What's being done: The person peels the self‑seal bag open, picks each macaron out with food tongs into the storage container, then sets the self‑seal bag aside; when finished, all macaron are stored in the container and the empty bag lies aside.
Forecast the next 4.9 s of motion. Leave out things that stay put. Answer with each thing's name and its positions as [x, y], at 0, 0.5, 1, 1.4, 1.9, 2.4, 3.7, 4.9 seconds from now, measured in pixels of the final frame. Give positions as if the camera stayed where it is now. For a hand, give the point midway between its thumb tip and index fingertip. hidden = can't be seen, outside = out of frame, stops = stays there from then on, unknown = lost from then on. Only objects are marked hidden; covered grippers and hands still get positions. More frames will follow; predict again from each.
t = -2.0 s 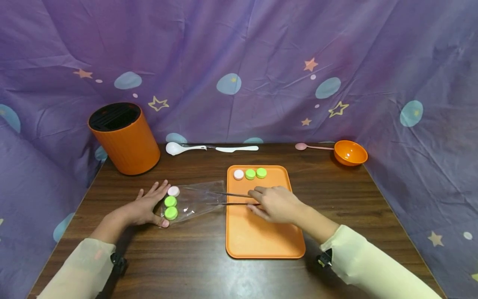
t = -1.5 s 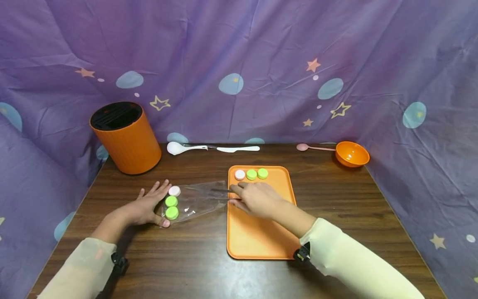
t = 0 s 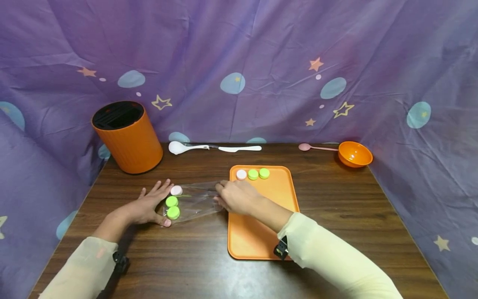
metal food tongs: [205, 192] [205, 193] [204, 195] [204, 196] [203, 196] [204, 196] [208, 194] [250, 192]
pale pink macaron: [176, 190] [176, 190] [176, 190] [176, 190] [176, 190] [177, 191] [180, 190] [220, 187]
right hand: [226, 194] [224, 195] [224, 198] [223, 200] [223, 200] [223, 200] [227, 197] [271, 197]

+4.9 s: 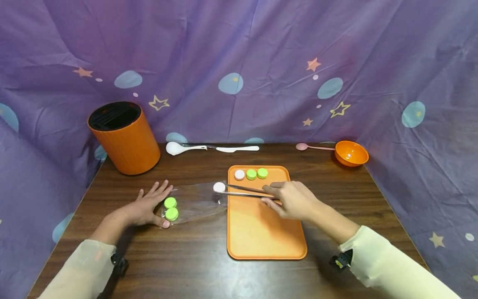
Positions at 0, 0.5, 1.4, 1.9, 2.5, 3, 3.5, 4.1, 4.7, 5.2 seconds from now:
metal food tongs: [249, 192] [271, 190] [270, 191] [255, 196] [233, 201] [214, 201] [208, 206] [203, 208] [212, 205] [227, 200]
pale pink macaron: [219, 188] [242, 183] stops
green macaron: [172, 214] [172, 214] [172, 214] [172, 214] [172, 214] [172, 214] [172, 214] [172, 214] [181, 209] [195, 200]
right hand: [269, 196] [287, 195] [287, 196] [277, 201] [253, 203] [232, 200] [231, 204] [225, 208] [233, 205] [247, 199]

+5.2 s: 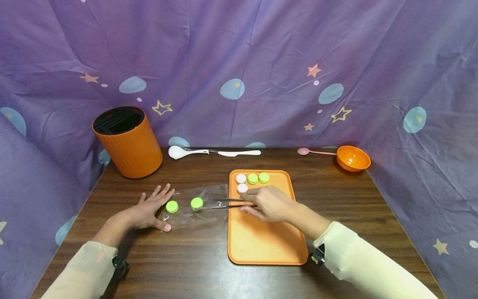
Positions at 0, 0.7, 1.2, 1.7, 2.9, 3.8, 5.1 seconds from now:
metal food tongs: [228, 203] [249, 200] [268, 197] [285, 194] [275, 195] [240, 202] [204, 204]
green macaron: [196, 203] [217, 198] [235, 192] [255, 187] stops
right hand: [248, 203] [269, 203] [287, 201] [301, 198] [294, 200] [257, 203] [222, 205]

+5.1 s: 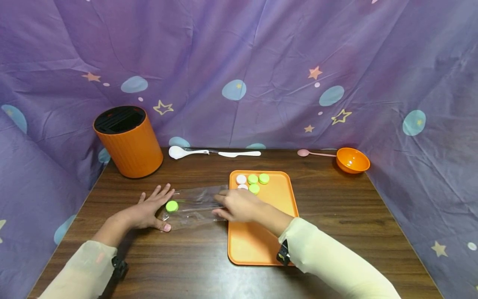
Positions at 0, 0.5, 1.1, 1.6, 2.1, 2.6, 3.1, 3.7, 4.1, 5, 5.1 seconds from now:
metal food tongs: [204, 204] [203, 205] [208, 203] [221, 201] [237, 201] [252, 201] [264, 197] [283, 195] [294, 196] stops
green macaron: [172, 206] [172, 206] [176, 204] [190, 201] [205, 200] [220, 199] [234, 192] [253, 188] [265, 186] stops
right hand: [222, 205] [221, 206] [228, 205] [240, 202] [255, 201] [271, 203] [285, 201] [302, 200] [313, 202] stops

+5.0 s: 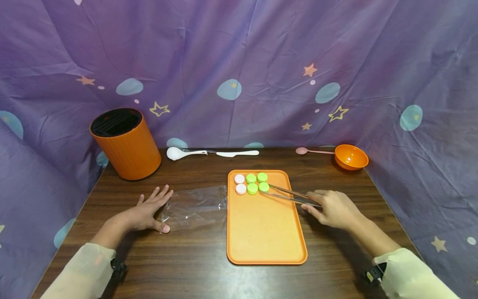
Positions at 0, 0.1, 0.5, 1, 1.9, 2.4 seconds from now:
metal food tongs: [291, 196] [291, 196] [292, 195] [301, 190] [326, 196] [325, 197]
right hand: [310, 201] [309, 201] [311, 201] [320, 199] [341, 207] [336, 210]

